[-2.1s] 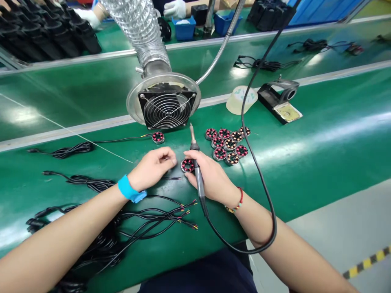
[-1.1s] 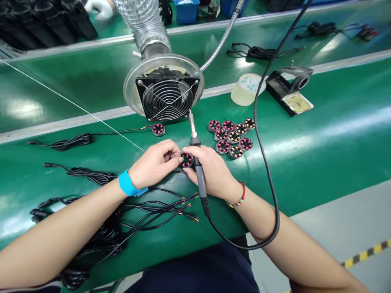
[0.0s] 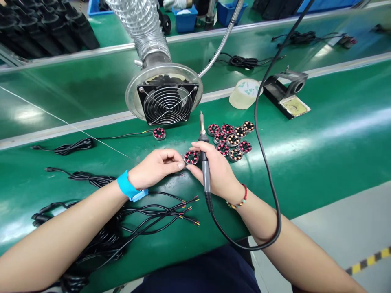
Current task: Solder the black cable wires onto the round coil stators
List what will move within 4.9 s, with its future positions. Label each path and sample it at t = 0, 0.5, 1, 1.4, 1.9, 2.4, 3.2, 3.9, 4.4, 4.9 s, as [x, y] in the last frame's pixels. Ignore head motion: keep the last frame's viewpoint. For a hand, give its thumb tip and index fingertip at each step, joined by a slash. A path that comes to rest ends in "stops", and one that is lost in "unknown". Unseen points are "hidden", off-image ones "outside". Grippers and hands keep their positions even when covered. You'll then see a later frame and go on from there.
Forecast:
soldering iron: [205, 166] [201, 170] [203, 165] [213, 163] [217, 165] [215, 163] [206, 166] [237, 159] stops
bundled black cable: [90, 178] [90, 178] [90, 178] [98, 174] [105, 171] [112, 167] [110, 166] [118, 165] stops
thin silver solder wire: [76, 128] [76, 128] [76, 128] [83, 145] [96, 138] [102, 135] [104, 141] [113, 148] stops
left hand: [187, 165]/[183, 168] [181, 153]/[176, 158] [176, 167]/[174, 167] [183, 165]/[177, 168] [186, 166]/[183, 172] [187, 159]/[181, 172] [181, 159]/[179, 163] stops
right hand: [188, 164]/[190, 144] [187, 169]/[184, 149] [195, 165]/[187, 148] [196, 160]/[196, 140] [193, 161]/[198, 141] [192, 162]/[198, 142] [199, 161]/[192, 143] [216, 151]/[208, 156] stops

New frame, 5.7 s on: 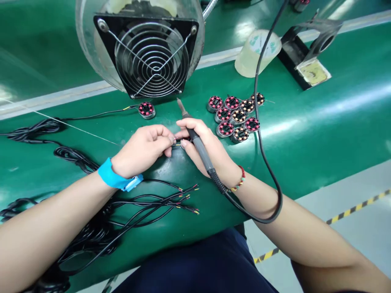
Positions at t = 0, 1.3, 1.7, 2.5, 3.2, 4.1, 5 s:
soldering iron: [202, 151] [208, 150] [208, 149] [229, 152] [247, 153] [199, 150] [204, 150]
round pink coil stator: [186, 141] [194, 145] [194, 144] [188, 142] [189, 142] [188, 141] [191, 144]
bundled black cable: [76, 158] [67, 162] [69, 162] [77, 159] [82, 157] [77, 159] [71, 162]
thin silver solder wire: [67, 124] [57, 98] [60, 102] [69, 112] [78, 117] [68, 115] [65, 105]
right hand: [184, 142]/[176, 126] [183, 146]/[183, 123] [186, 146]/[181, 123] [197, 137]/[190, 121] [216, 141]/[210, 149] [185, 143]/[176, 126] [184, 144]/[179, 125]

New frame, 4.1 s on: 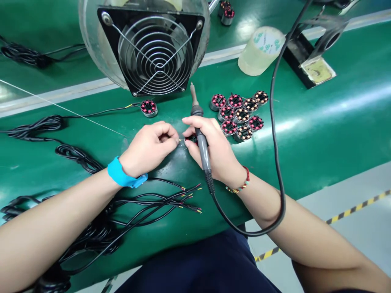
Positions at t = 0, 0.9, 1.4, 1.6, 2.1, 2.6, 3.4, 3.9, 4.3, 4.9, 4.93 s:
soldering iron: [203, 148] [208, 148] [208, 148] [203, 150] [219, 147] [258, 151] [257, 150] [218, 152] [200, 148] stops
bundled black cable: [79, 157] [72, 160] [73, 159] [76, 158] [82, 159] [89, 155] [89, 155] [84, 156] [74, 161] [62, 160] [63, 158]
thin silver solder wire: [70, 112] [68, 101] [73, 96] [75, 99] [80, 110] [86, 113] [86, 114] [80, 113] [64, 105] [43, 105] [46, 104]
right hand: [188, 141]/[180, 124] [188, 143]/[183, 123] [189, 144]/[182, 121] [189, 145]/[179, 125] [197, 134]/[191, 114] [227, 142]/[218, 146] [224, 140]/[216, 137] [197, 137]/[188, 125] [191, 142]/[180, 126] [189, 148]/[181, 124] [189, 148]/[180, 124]

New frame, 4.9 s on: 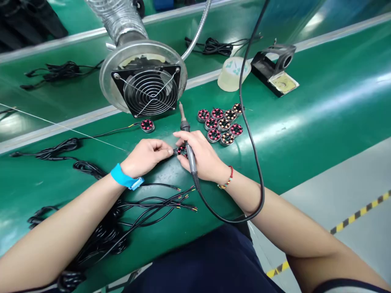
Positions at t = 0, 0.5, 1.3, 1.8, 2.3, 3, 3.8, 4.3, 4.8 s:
soldering iron: [190, 154] [189, 156] [202, 151] [201, 151] [198, 146] [196, 150] [207, 152] [217, 134] [224, 137]
round pink coil stator: [181, 150] [178, 146] [140, 135] [60, 68] [29, 65] outside stops
round pink coil stator: [147, 125] [147, 125] [146, 128] [74, 77] [43, 73] outside stops
bundled black cable: [89, 168] [83, 166] [68, 175] [78, 171] [25, 127] outside outside stops
bundled black cable: [59, 149] [59, 149] [47, 152] [45, 153] [13, 118] outside outside stops
thin silver solder wire: [76, 132] [55, 123] outside outside hidden hidden outside outside outside
left hand: [176, 151]/[172, 155] [176, 154]/[172, 161] [157, 140]/[150, 129] [111, 98]/[106, 99] unknown
right hand: [181, 155]/[172, 137] [179, 151]/[171, 140] [189, 145]/[184, 132] [191, 143]/[180, 134] [192, 140]/[179, 132] [186, 143]/[176, 137] [195, 139]/[182, 132] [208, 125]/[199, 114] [211, 124]/[205, 111]

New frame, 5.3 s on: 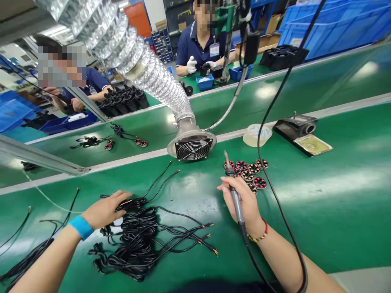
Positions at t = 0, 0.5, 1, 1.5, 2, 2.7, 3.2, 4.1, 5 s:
soldering iron: [235, 198] [259, 183] [240, 187] [224, 198] [216, 201] [218, 200] [222, 198] [222, 195] [221, 195]
round pink coil stator: [238, 182] [238, 182] [232, 185] [209, 194] [207, 195] [208, 194] [210, 191] stops
bundled black cable: [131, 203] [131, 206] [153, 190] stops
thin silver solder wire: [52, 202] [104, 171] [127, 164] [144, 173] [153, 174] stops
left hand: [123, 209]/[133, 197] [172, 185]/[171, 186] [201, 209]/[201, 206] [200, 180]/[199, 184] [203, 189]/[199, 196] [201, 189]/[201, 192] [203, 184]/[200, 189] [206, 192]/[205, 195] [178, 175]/[183, 169]
right hand: [225, 186]/[219, 179] [247, 174]/[247, 163] [235, 185]/[228, 177] [221, 197]/[211, 183] [208, 199]/[204, 188] [208, 198]/[205, 185] [208, 195]/[208, 182] [208, 193]/[211, 180] [215, 196]/[210, 180]

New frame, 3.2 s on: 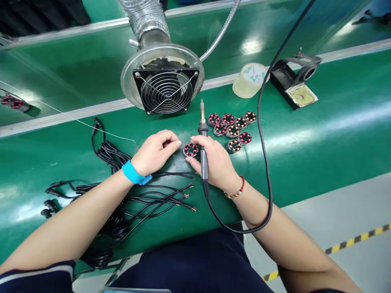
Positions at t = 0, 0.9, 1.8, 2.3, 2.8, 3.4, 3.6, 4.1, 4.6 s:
soldering iron: [204, 157] [204, 154] [203, 153] [208, 152] [215, 155] [216, 153] [216, 153] [212, 160] [203, 153]
thin silver solder wire: [86, 123] [86, 123] [86, 123] [54, 115] [71, 139] [83, 140] [91, 139] [96, 129] [97, 133]
left hand: [181, 142]/[177, 149] [185, 152]/[184, 156] [145, 132]/[153, 124] [156, 137]/[156, 144] [182, 160]/[177, 161] [179, 140]/[174, 141] [185, 151]/[182, 147] [190, 158]/[185, 163] [173, 150]/[173, 152]
right hand: [187, 155]/[189, 139] [188, 152]/[192, 136] [195, 155]/[191, 137] [197, 155]/[194, 136] [200, 150]/[198, 136] [192, 152]/[202, 131] [191, 154]/[202, 131] [191, 156]/[198, 139] [194, 152]/[191, 135]

